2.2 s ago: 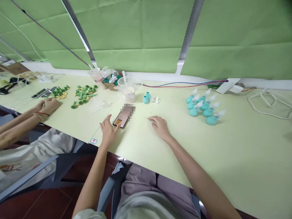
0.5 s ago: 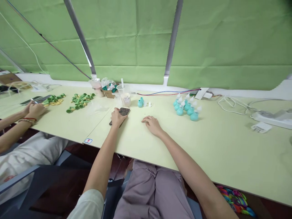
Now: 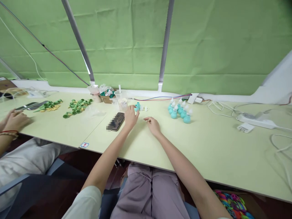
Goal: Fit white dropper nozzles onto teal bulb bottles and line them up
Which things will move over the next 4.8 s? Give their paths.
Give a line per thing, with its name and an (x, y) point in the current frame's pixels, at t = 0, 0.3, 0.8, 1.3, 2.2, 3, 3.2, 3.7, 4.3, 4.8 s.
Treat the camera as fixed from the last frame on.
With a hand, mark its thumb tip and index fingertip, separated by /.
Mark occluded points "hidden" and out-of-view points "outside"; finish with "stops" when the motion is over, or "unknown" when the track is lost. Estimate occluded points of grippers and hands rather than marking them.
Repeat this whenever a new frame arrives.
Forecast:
teal bulb bottle: (173, 115) (173, 115) (173, 115) (165, 115) (150, 115) (136, 113) (137, 113) (137, 111) stops
white dropper nozzle: (176, 108) (176, 108) (176, 108) (168, 110) (154, 113) (160, 115) (159, 115) (156, 116) (156, 115) (152, 116)
left hand: (138, 110)/(136, 108) (139, 110)/(139, 107) (136, 113)/(138, 110) (137, 112)/(139, 110) (152, 116)/(152, 112) (135, 110)/(134, 109) (135, 110)/(134, 108) (141, 108)/(137, 104) (149, 116)/(149, 112) (150, 116)/(152, 115)
right hand: (149, 122)/(144, 120) (151, 121)/(147, 118) (153, 116)/(151, 115) (176, 106)/(178, 100) (153, 112)/(154, 111) (158, 114)/(158, 114) (157, 114)/(158, 114) (155, 115)/(157, 115) (155, 114)/(158, 116) (153, 115)/(152, 116)

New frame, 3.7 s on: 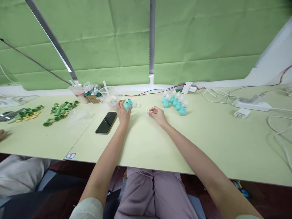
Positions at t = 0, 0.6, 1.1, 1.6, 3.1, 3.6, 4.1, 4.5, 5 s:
white dropper nozzle: (149, 112) (149, 112) (144, 112) (143, 111) (152, 114) (149, 114) (134, 115) (147, 110) (145, 111)
left hand: (132, 106)/(127, 101) (142, 114)/(141, 109) (143, 114)/(145, 111) (142, 111)/(144, 110) (126, 110)/(124, 108) (127, 110)/(125, 108) (122, 104)/(119, 101) (149, 117)/(149, 111) (149, 115)/(149, 112)
right hand: (148, 112)/(151, 112) (148, 111)/(151, 112) (145, 112)/(145, 113) (145, 113)/(143, 112) (154, 115)/(150, 114) (151, 115)/(147, 115) (133, 116)/(133, 117) (148, 107)/(148, 107) (143, 109)/(142, 110)

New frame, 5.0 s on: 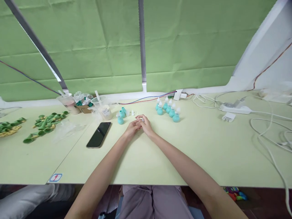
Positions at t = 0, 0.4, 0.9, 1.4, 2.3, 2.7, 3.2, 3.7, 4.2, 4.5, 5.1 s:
teal bulb bottle: (120, 120) (120, 120) (120, 120) (120, 120) (120, 120) (120, 120) (120, 120) (120, 120) (121, 119) (121, 119) (134, 122)
white dropper nozzle: (139, 120) (137, 120) (136, 120) (138, 121) (141, 123) (144, 125) (144, 125) (137, 120) (140, 118) stops
left hand: (144, 124)/(144, 121) (142, 122)/(141, 121) (138, 119)/(137, 119) (140, 122)/(138, 122) (142, 123)/(141, 123) (143, 125)/(144, 124) (142, 125)/(144, 125) (138, 119)/(137, 118) (133, 117)/(127, 110) (124, 118)/(121, 116) (138, 122)/(138, 119)
right hand: (138, 118)/(137, 119) (137, 119)/(138, 120) (136, 122)/(137, 122) (138, 119)/(138, 119) (142, 124)/(139, 120) (145, 126)/(144, 125) (145, 127)/(145, 125) (140, 120)/(138, 118) (141, 118)/(142, 118) stops

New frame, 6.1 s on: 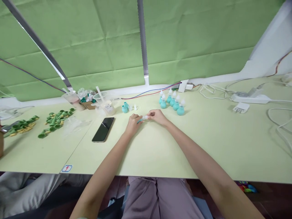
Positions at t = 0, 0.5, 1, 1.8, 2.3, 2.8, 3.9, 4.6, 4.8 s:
teal bulb bottle: (139, 120) (140, 114) (146, 114) (154, 110) (153, 110) (151, 111) (163, 105) (166, 107) (167, 107)
white dropper nozzle: (146, 117) (144, 108) (150, 106) (158, 103) (155, 103) (153, 103) (163, 98) (167, 100) (168, 101)
left hand: (144, 120)/(144, 117) (137, 112)/(142, 110) (124, 110)/(127, 108) (124, 112)/(128, 112) (126, 112)/(130, 113) stops
right hand: (145, 117)/(145, 116) (137, 119)/(137, 112) (144, 115)/(146, 111) (148, 112)/(151, 107) (148, 113)/(149, 108) (146, 114)/(148, 107) (158, 107)/(163, 103) unknown

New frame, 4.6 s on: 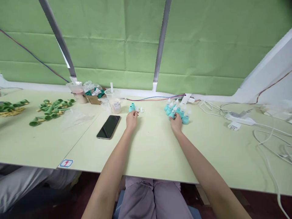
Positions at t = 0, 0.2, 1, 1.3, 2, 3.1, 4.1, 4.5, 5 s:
teal bulb bottle: (181, 114) (181, 114) (181, 114) (181, 114) (191, 114) (181, 113) stops
left hand: (136, 113)/(139, 113) (136, 113)/(139, 114) (136, 113)/(139, 114) (136, 112)/(139, 113) (137, 113)/(140, 114) (138, 114)/(141, 115) (139, 115)/(141, 116) (139, 114)/(141, 115) (124, 109)/(127, 109)

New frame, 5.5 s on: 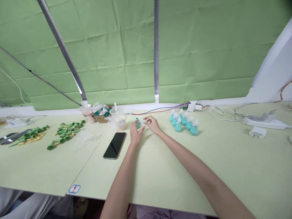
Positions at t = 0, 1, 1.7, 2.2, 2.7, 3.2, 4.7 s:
white dropper nozzle: (145, 121) (146, 128) (152, 129) stops
left hand: (142, 126)/(138, 120) (146, 126)/(147, 127) (152, 127)/(154, 130) (155, 128)/(154, 132) (155, 130)/(153, 133) stops
right hand: (144, 123)/(143, 120) (152, 125)/(151, 125) (156, 128)/(155, 128) (155, 129)/(154, 129) (154, 130)/(153, 131) (157, 127)/(154, 124) (152, 133)/(150, 128)

